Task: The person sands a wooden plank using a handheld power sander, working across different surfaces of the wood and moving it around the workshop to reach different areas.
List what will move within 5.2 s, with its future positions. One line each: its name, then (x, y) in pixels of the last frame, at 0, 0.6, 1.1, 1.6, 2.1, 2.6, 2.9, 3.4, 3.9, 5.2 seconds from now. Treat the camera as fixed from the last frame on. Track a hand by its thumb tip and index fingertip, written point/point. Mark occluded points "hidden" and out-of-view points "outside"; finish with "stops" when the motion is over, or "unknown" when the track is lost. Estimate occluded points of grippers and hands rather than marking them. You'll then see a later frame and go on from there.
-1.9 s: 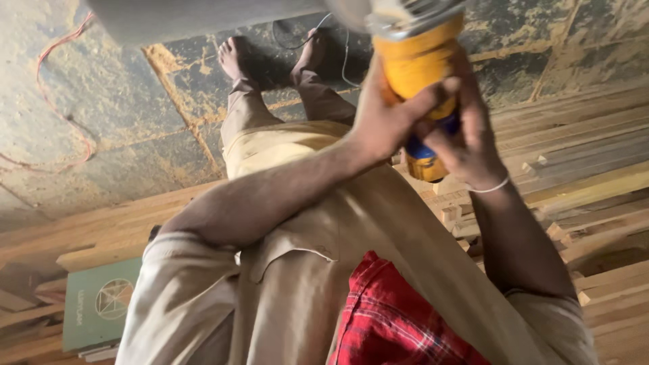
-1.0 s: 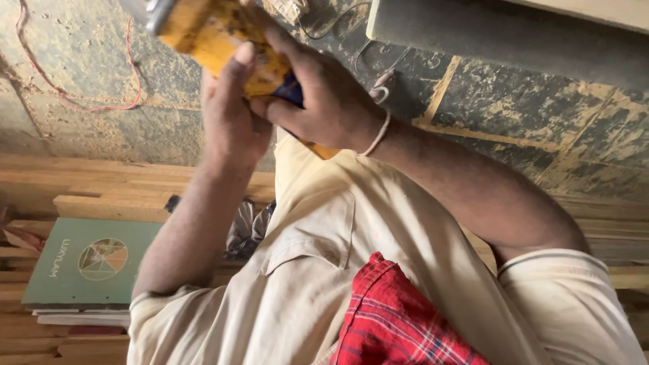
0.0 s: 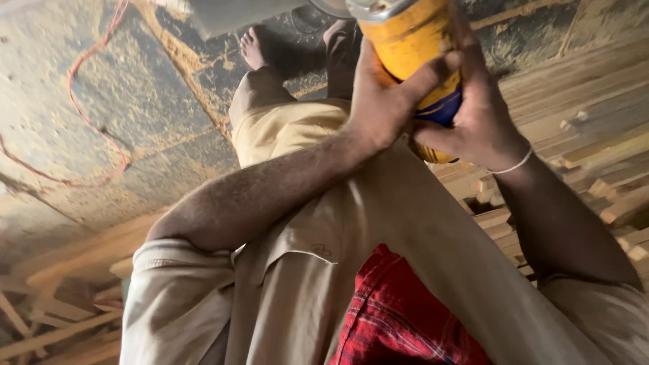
yellow and blue power sander: (412, 49) (613, 17) outside outside (419, 45) (176, 127) (36, 213) (164, 183) (293, 137) (592, 73)
left hand: (446, 61)/(425, 27) (641, 25)/outside outside outside (457, 67)/(438, 33) (209, 143)/(204, 106) (59, 217)/(57, 179) (148, 182)/(153, 159) (303, 139)/(286, 114) (619, 77)/(587, 57)
right hand: (408, 127)/(445, 17) (564, 84)/outside (619, 58)/outside (625, 61)/outside (439, 121)/(464, 20) (255, 180)/(192, 102) (142, 229)/(21, 184) (191, 207)/(162, 167) (305, 175)/(301, 132) (566, 113)/(612, 65)

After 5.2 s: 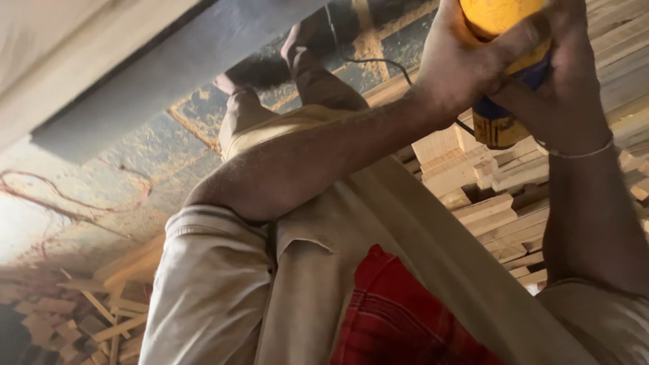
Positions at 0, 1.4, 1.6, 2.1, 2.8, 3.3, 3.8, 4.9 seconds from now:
yellow and blue power sander: (507, 28) (432, 27) (286, 101) outside (402, 96) (589, 158) (565, 178) (551, 170)
notched wooden plank: (66, 46) (66, 46) (66, 46) (66, 46) (66, 46) outside outside outside
left hand: (539, 28)/(510, 4) (460, 51)/(445, 8) (322, 115)/(307, 79) (13, 252)/(11, 217) (355, 177)/(328, 114) outside (370, 41)/(338, 5) outside
right hand: (480, 87)/(525, 14) (434, 100)/(456, 29) (327, 157)/(315, 67) (97, 249)/outside (370, 164)/(412, 43) (542, 180)/(566, 149) (523, 194)/(540, 175) (526, 183)/(515, 168)

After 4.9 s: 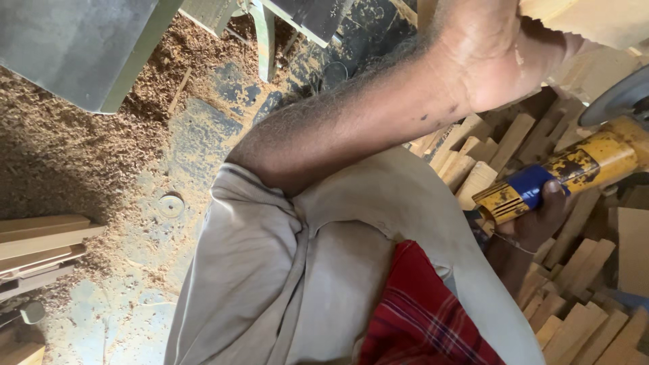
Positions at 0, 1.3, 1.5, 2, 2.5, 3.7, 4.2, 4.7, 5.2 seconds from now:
yellow and blue power sander: (583, 164) (591, 160) (593, 166) (519, 159) (486, 133) (133, 283) (151, 261) (144, 273) (144, 268)
notched wooden plank: (593, 20) (571, 31) (527, 58) (267, 77) hidden (125, 146) stops
left hand: outside outside (478, 29)/(513, 21) (272, 158)/(264, 105) unknown
right hand: (555, 187)/(540, 174) (558, 182)/(548, 171) (560, 191)/(556, 173) (490, 195)/(504, 166) (452, 177)/(454, 142) (179, 309)/(100, 284) (197, 290)/(127, 251) (184, 302)/(117, 265) (188, 294)/(120, 256)

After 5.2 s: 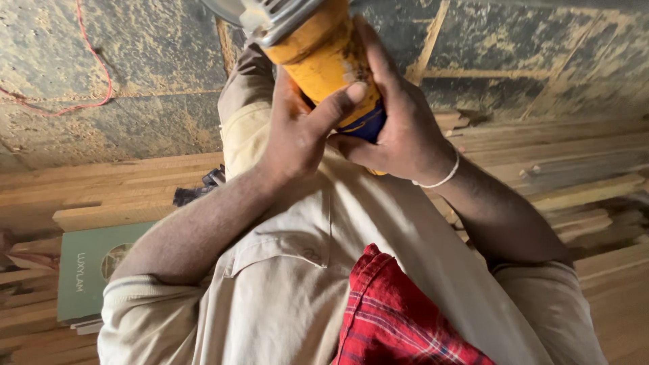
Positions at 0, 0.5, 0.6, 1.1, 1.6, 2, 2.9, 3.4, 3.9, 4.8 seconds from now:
yellow and blue power sander: (327, 63) (483, 67) (495, 65) (421, 89) (255, 69) (495, 77) (644, 96) outside outside (312, 56)
left hand: (354, 91)/(335, 46) (502, 99)/(483, 51) (515, 98)/(494, 49) (445, 126)/(422, 69) (292, 107)/(277, 72) (515, 111)/(501, 75) outside/(635, 81) outside outside (334, 86)/(329, 50)
right hand: (330, 140)/(373, 30) (454, 138)/(541, 45) (461, 139)/(552, 50) (396, 155)/(453, 65) (289, 151)/(302, 53) (459, 148)/(550, 60) (588, 152)/outside outside outside (338, 137)/(358, 23)

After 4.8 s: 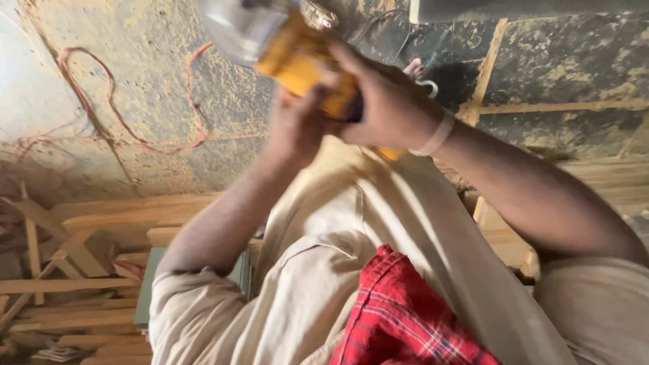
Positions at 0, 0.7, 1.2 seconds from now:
yellow and blue power sander: (302, 63) (129, 176) (0, 139)
left hand: (323, 85)/(322, 60) (138, 192)/(129, 156) (61, 168)/(81, 116)
right hand: (336, 132)/(326, 28) (248, 221)/(196, 172) (248, 179)/(200, 122)

